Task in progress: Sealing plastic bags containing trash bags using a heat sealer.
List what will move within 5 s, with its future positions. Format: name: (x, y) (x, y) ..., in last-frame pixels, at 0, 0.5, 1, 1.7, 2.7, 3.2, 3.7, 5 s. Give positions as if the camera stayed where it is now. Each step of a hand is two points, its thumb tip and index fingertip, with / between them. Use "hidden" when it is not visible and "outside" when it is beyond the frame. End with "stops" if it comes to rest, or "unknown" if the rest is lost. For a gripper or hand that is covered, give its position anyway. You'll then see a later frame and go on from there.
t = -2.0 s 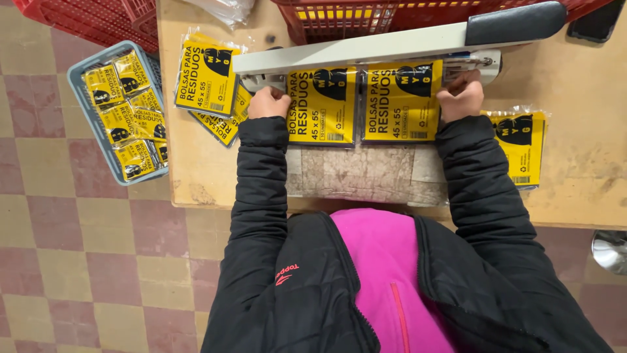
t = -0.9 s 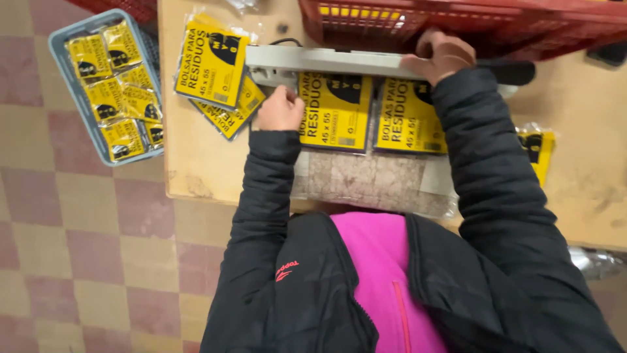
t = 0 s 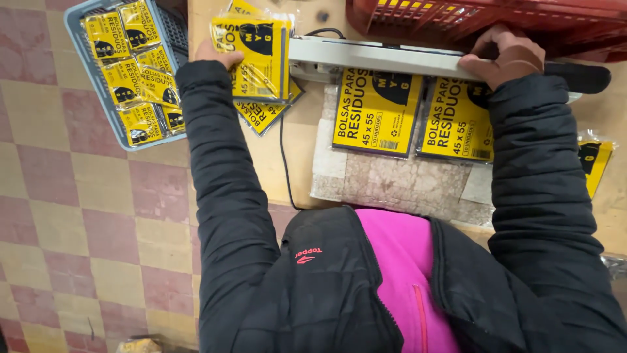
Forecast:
heat sealer with grey lever arm: (436, 61) (435, 62) (439, 53) (478, 70) stops
yellow trash bag pack: (376, 111) (376, 111) (376, 111) (385, 108) (409, 136) (562, 174) hidden hidden
yellow trash bag pack: (458, 119) (458, 119) (458, 119) (458, 119) (416, 130) (583, 170) (595, 177) (595, 177)
yellow trash bag pack: (252, 57) (265, 109) (285, 109) (289, 120) (289, 120) (289, 120) (304, 120) (394, 155)
left hand: (239, 55)/(225, 45) (250, 117)/(230, 96) (270, 110)/(249, 94) (371, 110)/(340, 85) (392, 122)/(375, 99) (345, 129)/(336, 120) (293, 117)/(266, 105) (361, 142)/(360, 131)
right hand: (463, 63)/(479, 51) (460, 61)/(478, 52) (459, 51)/(478, 42) (481, 95)/(489, 93) (441, 136)/(452, 127) (605, 180)/outside (445, 140)/(453, 131) (439, 132)/(433, 122)

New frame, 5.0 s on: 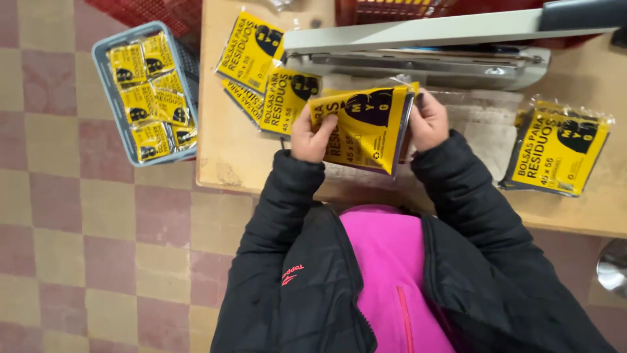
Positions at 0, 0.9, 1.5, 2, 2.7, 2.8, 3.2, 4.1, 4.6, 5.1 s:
heat sealer with grey lever arm: (441, 34) (441, 34) (441, 34) (441, 34) (429, 29) (417, 35) (411, 50) (416, 48) (416, 47) (433, 42)
yellow trash bag pack: (364, 127) (443, 93) (438, 94) (437, 91) (452, 90) stops
yellow trash bag pack: (370, 127) (353, 90) (353, 89) (354, 85) (365, 82) (365, 82) (365, 82) (365, 82) (371, 82) (369, 86)
left hand: (333, 117)/(331, 107) (318, 56)/(312, 61) (314, 61)/(310, 62) (315, 58)/(311, 60) (342, 70)/(326, 86) (352, 82)/(334, 100) (345, 108)/(337, 125) (329, 101)/(316, 113) (354, 96)/(324, 68) (355, 89)/(326, 69)
right hand: (408, 105)/(401, 96) (474, 72)/(495, 60) (472, 72)/(492, 63) (471, 71)/(491, 64) (439, 36)/(469, 15) (436, 42)/(461, 21) (435, 52)/(455, 29) (444, 47)/(460, 28) (444, 46)/(460, 31) (489, 14)/(493, 14)

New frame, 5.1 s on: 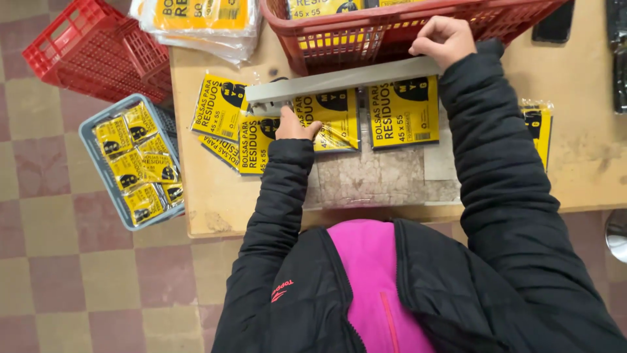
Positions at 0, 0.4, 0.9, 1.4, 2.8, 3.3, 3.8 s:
yellow trash bag pack: (404, 113) (413, 83) (423, 89) (450, 158) hidden hidden hidden
yellow trash bag pack: (327, 121) (327, 121) (319, 133) (457, 163) hidden hidden hidden
stack of yellow trash bag packs: (537, 135) (537, 135) (537, 135) (537, 135) (494, 171) (580, 152) (577, 151)
left hand: (319, 124)/(291, 111) (315, 124)/(304, 117) (305, 138)/(296, 131) (424, 161)/(420, 147) (485, 188)/(474, 175) (565, 166)/(540, 126) (552, 140)/(547, 124)
right hand: (413, 45)/(418, 44) (424, 77)/(455, 65) (443, 97)/(452, 84) (469, 164)/(472, 145) (513, 173)/(498, 157) (565, 158)/(578, 139) (564, 158)/(551, 147)

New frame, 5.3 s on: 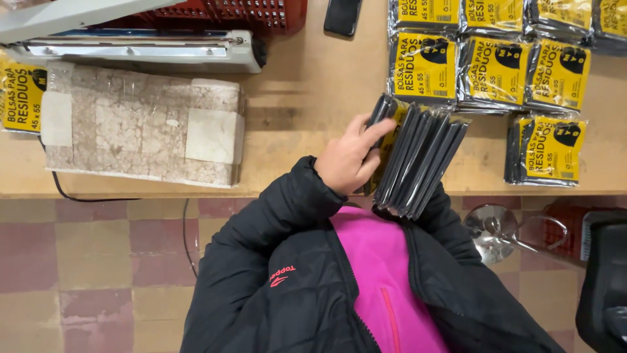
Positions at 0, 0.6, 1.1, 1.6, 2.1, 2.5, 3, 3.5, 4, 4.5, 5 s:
stack of yellow trash bag packs: (415, 157) (424, 163) (441, 172) (459, 193) (474, 199) (516, 183) (508, 170) (512, 161) (519, 144) (519, 144) hidden
left hand: (379, 154)/(388, 118) (407, 166)/(408, 136) (421, 169)/(433, 134) (445, 202)/(455, 168) (451, 191)/(482, 185) (519, 187)/(534, 165) (480, 187)/(478, 184) (482, 186)/(477, 199) (355, 195)/(351, 209) (241, 206)/(226, 218) (172, 129)/(161, 138)
right hand: (402, 164)/(387, 159) (414, 176)/(400, 168) (432, 200)/(417, 188) (433, 230)/(419, 214) (431, 194)/(417, 178) (486, 180)/(467, 163) (508, 164)/(494, 144) (527, 136)/(530, 133) (383, 195)/(383, 189) (255, 131)/(253, 124) outside

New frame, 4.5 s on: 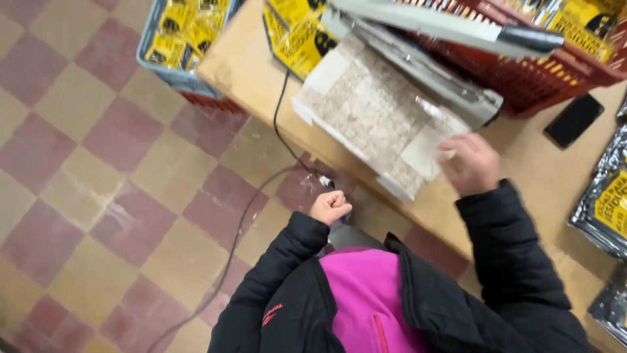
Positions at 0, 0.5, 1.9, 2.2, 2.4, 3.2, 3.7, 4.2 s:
small bunch of yellow trash bag packs: hidden hidden outside outside (280, 2) (327, 14) (304, 17) (313, 57)
left hand: (350, 205)/(333, 207) (364, 115)/(352, 116) (497, 9)/outside unknown
right hand: (441, 153)/(446, 148) outside (561, 175)/(568, 175) (489, 150)/(494, 146) (421, 141)/(421, 135) (423, 154)/(422, 150) (415, 138)/(413, 135) (367, 124)/(370, 122)

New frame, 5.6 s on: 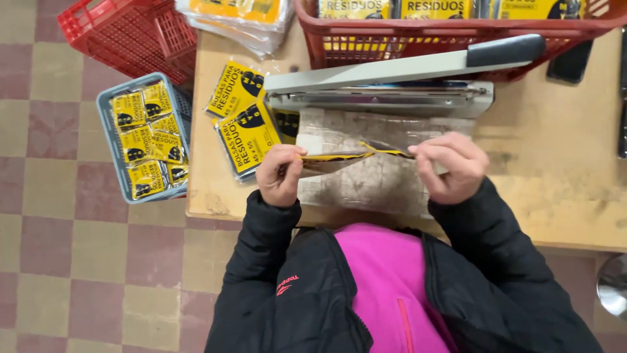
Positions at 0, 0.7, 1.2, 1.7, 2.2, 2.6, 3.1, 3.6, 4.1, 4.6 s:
heat sealer with grey lever arm: (397, 71) (397, 71) (397, 71) (397, 71) (397, 71) (384, 82) (376, 85) (366, 83) (361, 65) (370, 65)
yellow trash bag pack: (333, 160) (329, 138) (331, 128) (332, 129) (329, 120) stops
yellow trash bag pack: (390, 153) (405, 138) (405, 129) (406, 130) (409, 129) (408, 125) (406, 124) (406, 125) (406, 117) (406, 117)
left hand: (300, 159)/(298, 158) (299, 113)/(290, 114) (301, 104)/(291, 106) (299, 106)/(289, 113) (318, 123)/(309, 120) (409, 173)/(412, 138) (403, 169)/(411, 148) (405, 155)/(412, 145) (344, 137)/(330, 141) (320, 128)/(312, 134)
right hand: (423, 149)/(419, 150) (442, 98)/(444, 96) (443, 91)/(446, 89) (440, 108)/(457, 102) (449, 108)/(461, 109) (397, 81)/(424, 64) (396, 88)/(419, 70) (397, 83)/(415, 66) (397, 69)/(413, 50) (407, 67)/(424, 51)

